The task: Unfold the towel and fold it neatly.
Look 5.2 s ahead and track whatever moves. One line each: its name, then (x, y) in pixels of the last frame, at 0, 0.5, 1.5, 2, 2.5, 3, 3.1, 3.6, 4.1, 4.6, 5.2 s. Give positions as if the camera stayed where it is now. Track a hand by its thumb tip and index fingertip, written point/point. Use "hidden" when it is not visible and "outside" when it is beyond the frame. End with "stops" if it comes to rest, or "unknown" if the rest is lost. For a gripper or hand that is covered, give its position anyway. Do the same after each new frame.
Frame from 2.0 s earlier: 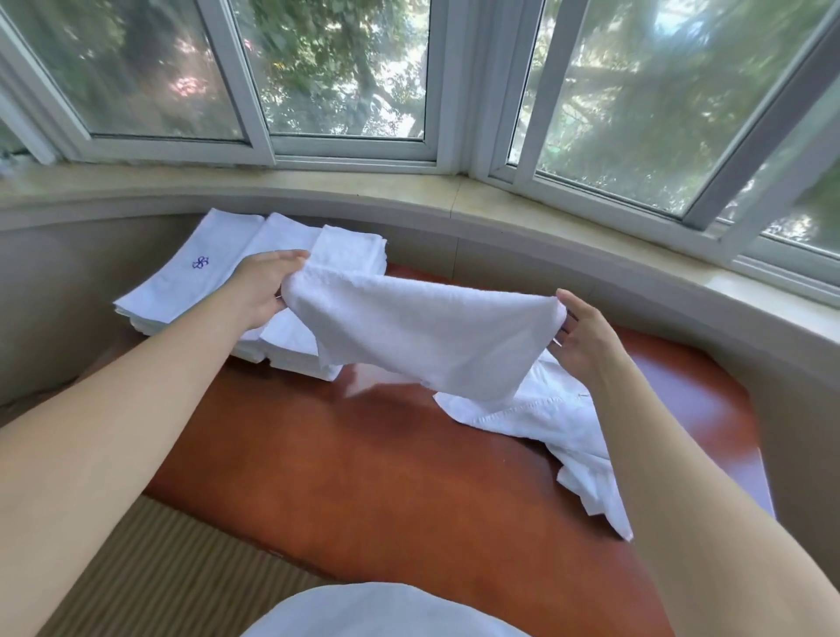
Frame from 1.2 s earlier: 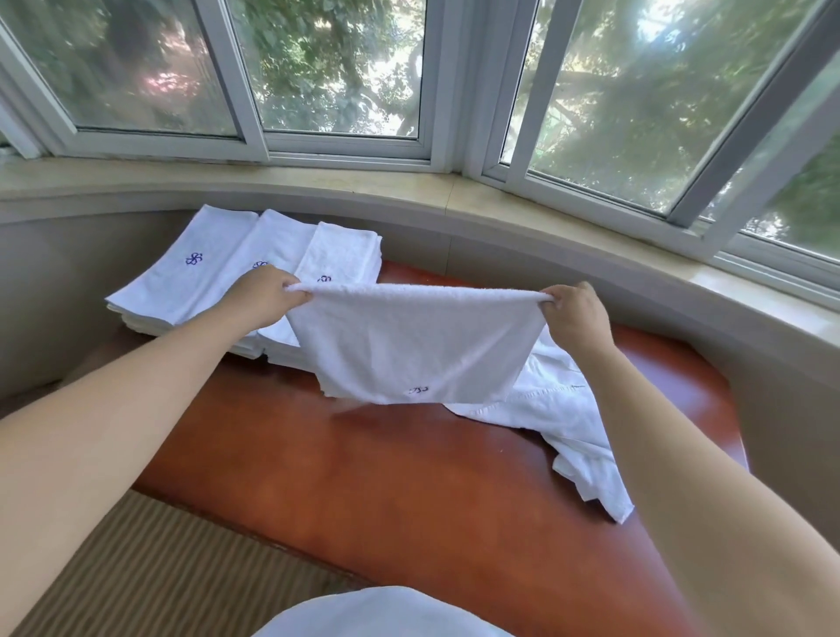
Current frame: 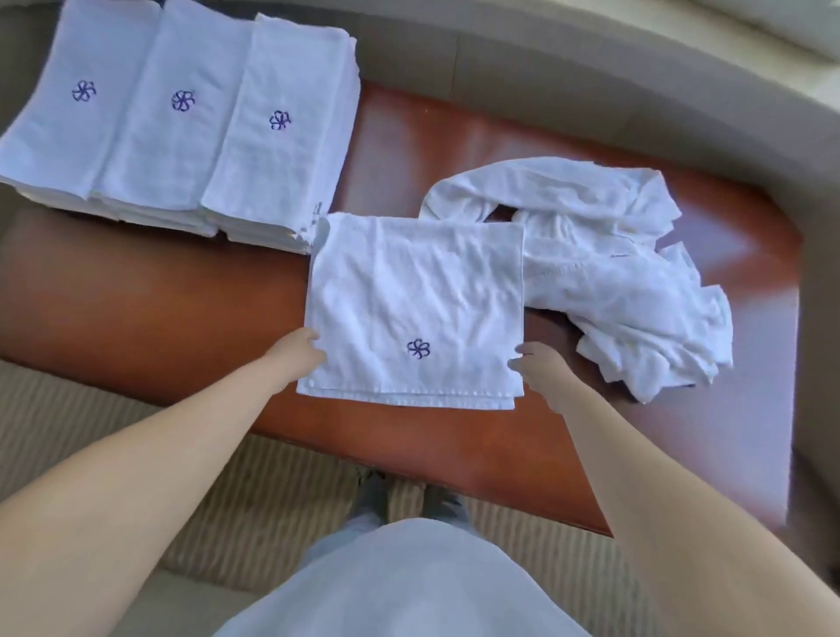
white towel with purple flower: (415, 309) (418, 306) (418, 306) (418, 309) (415, 315) (414, 314) (414, 315) (413, 312) (408, 314) (457, 388) (444, 531)
left hand: (322, 352)/(314, 331) (316, 376)/(310, 381) (313, 381)/(307, 379) (308, 382)/(304, 384) (298, 400)/(293, 402) (316, 395)/(304, 398) (317, 395)/(302, 398) (308, 380)/(302, 389) (273, 309)/(271, 309) (195, 244)/(193, 254) (211, 456)/(238, 425)
right hand: (512, 366)/(518, 352) (515, 388)/(518, 385) (514, 390)/(514, 388) (513, 392)/(515, 389) (511, 408)/(511, 410) (505, 400)/(505, 405) (509, 403)/(508, 412) (522, 397)/(516, 399) (563, 353)/(565, 350) (761, 294)/(760, 277) (687, 408)/(696, 439)

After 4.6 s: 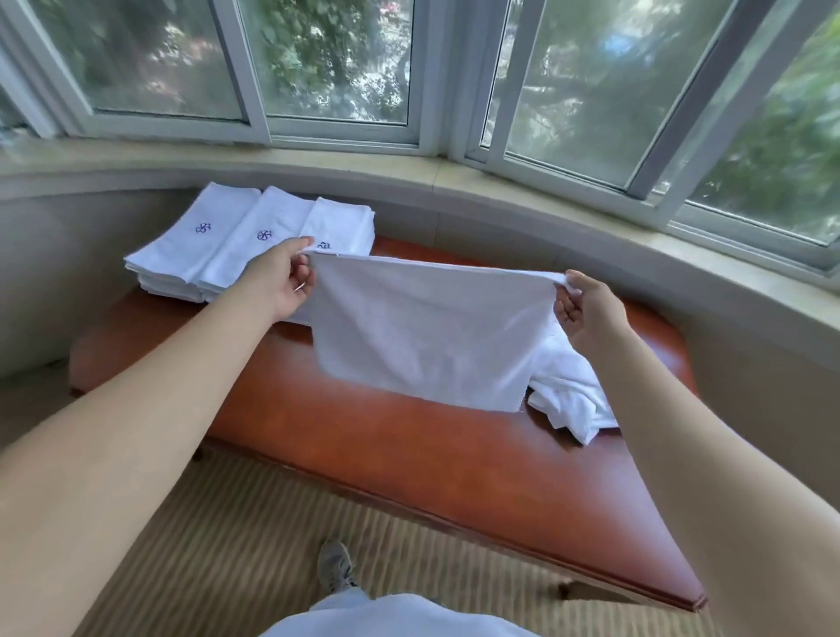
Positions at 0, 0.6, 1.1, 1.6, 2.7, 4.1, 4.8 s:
white towel with purple flower: (427, 331) (418, 425) (415, 371) (417, 379) (413, 412) (416, 412) (419, 393)
left hand: (312, 244)/(311, 247) (298, 336)/(302, 347) (341, 318)/(337, 320) (344, 325)/(343, 326) (316, 430)/(317, 434) (377, 408)/(375, 384) (485, 404)/(488, 389)
right hand: (566, 280)/(566, 274) (557, 353)/(559, 361) (501, 335)/(502, 333) (508, 355)/(506, 357) (502, 455)/(499, 456) (458, 417)/(464, 395) (498, 445)/(499, 436)

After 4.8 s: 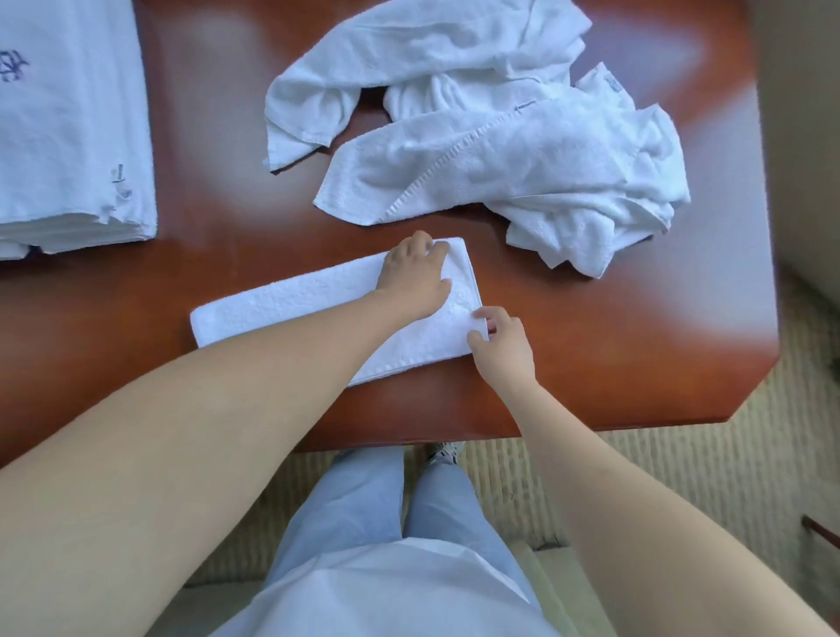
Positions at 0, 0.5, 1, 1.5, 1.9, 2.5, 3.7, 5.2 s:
white towel with purple flower: (339, 299) (354, 327) (308, 314) (86, 346) outside outside outside outside
left hand: (444, 278)/(442, 246) (443, 270)/(441, 262) (236, 287)/(227, 261) outside outside unknown
right hand: (477, 334)/(474, 316) (467, 334)/(474, 335) (408, 285)/(408, 263) outside outside outside outside outside

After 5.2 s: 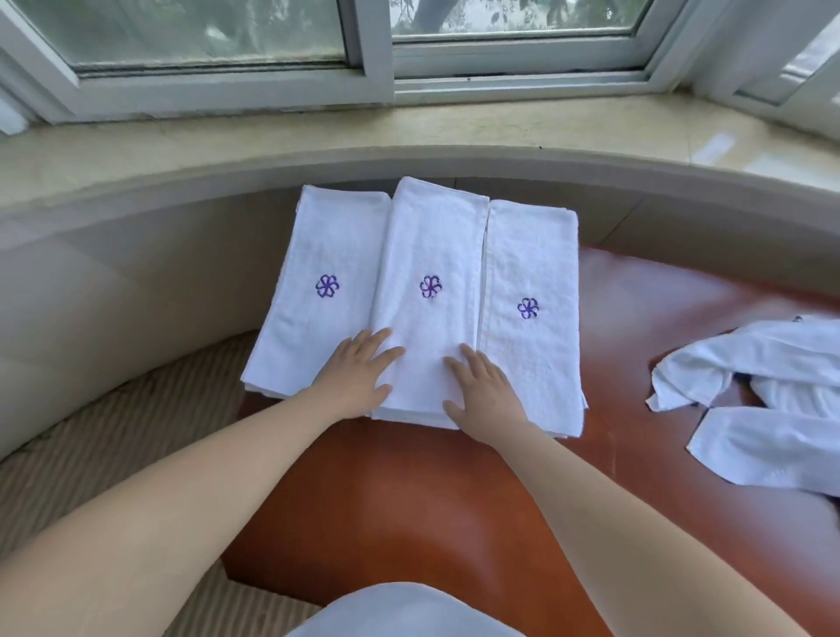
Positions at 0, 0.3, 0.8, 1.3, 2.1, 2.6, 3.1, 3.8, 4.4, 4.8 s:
white towel with red flower: (774, 449) (774, 449) (774, 449) (774, 449) (774, 449) (774, 449) (802, 452) (791, 479) outside outside
left hand: (388, 382)/(399, 344) (391, 456)/(392, 412) (427, 577)/(412, 514) outside outside outside outside (817, 559)/(834, 570) outside outside
right hand: (446, 399)/(451, 355) (455, 467)/(456, 422) (465, 575)/(472, 512) outside outside outside outside outside outside outside

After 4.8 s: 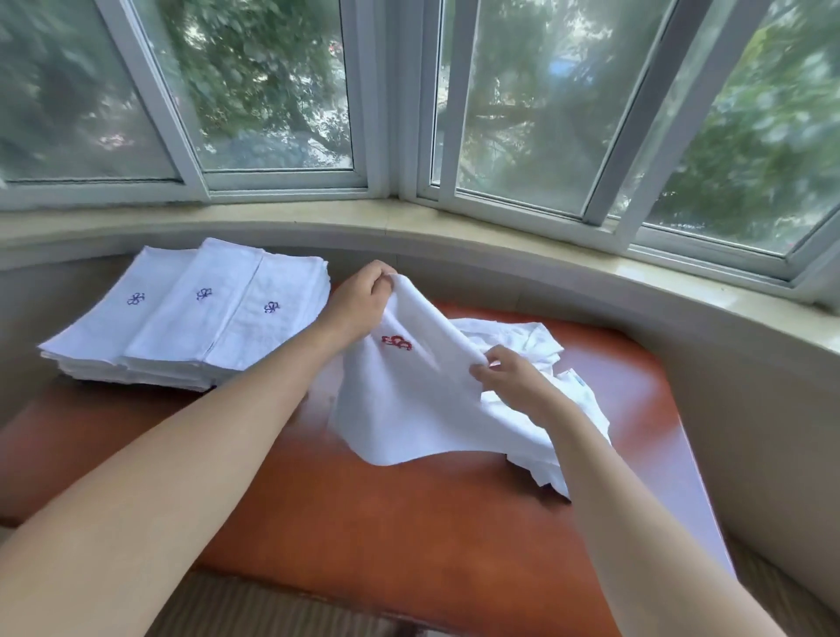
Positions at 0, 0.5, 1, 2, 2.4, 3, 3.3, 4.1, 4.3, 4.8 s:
white towel with red flower: (420, 387) (366, 447) (360, 410) (395, 456) (401, 449) (380, 402) (381, 392) (358, 442) (367, 453) (368, 438)
left hand: (383, 278)/(395, 285) (238, 312)/(241, 335) (308, 282)/(328, 288) (339, 483)/(335, 492) (332, 445)/(331, 450) (261, 351)/(255, 348) (234, 330)/(235, 330) (212, 376)/(214, 377) (230, 420)/(227, 405) (216, 408)/(214, 422)
right hand: (473, 368)/(483, 373) (403, 372)/(413, 367) (440, 311)/(445, 317) (457, 423)/(459, 430) (467, 423)/(467, 423) (502, 359)/(493, 348) (507, 329)/(502, 319) (481, 400)/(481, 407) (488, 429)/(482, 415) (510, 414)/(515, 423)

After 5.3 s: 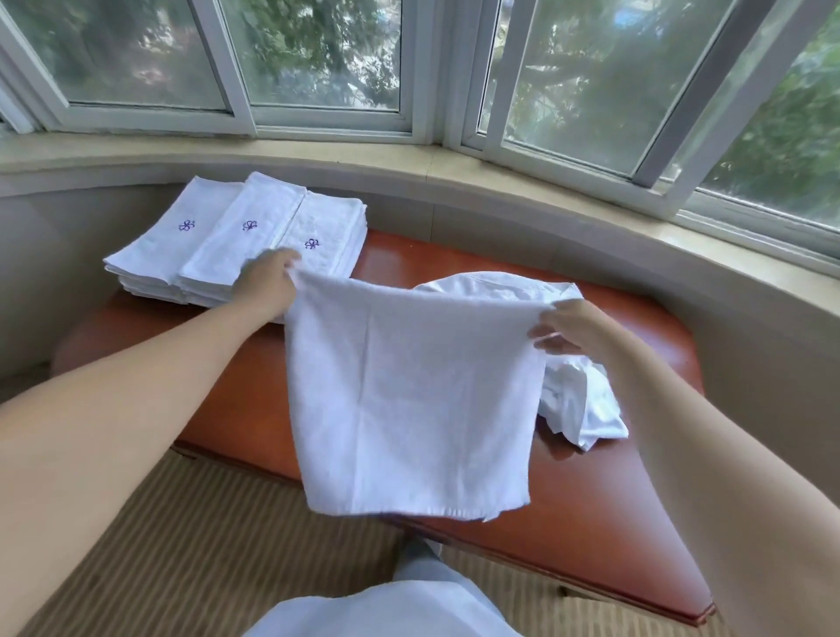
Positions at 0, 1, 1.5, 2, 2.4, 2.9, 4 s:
white towel with red flower: (413, 401) (436, 383) stops
left hand: (279, 278)/(294, 266) (354, 458)/(336, 456) (347, 430)/(345, 430) (336, 443)/(339, 440) (333, 428)/(331, 425) (334, 440)/(336, 440) (348, 454)/(345, 463)
right hand: (541, 324)/(538, 320) (527, 442)/(532, 438) (526, 425)/(528, 425) (526, 437)/(524, 439) (511, 435)/(513, 438) (517, 449)/(520, 445) (530, 446)/(533, 444)

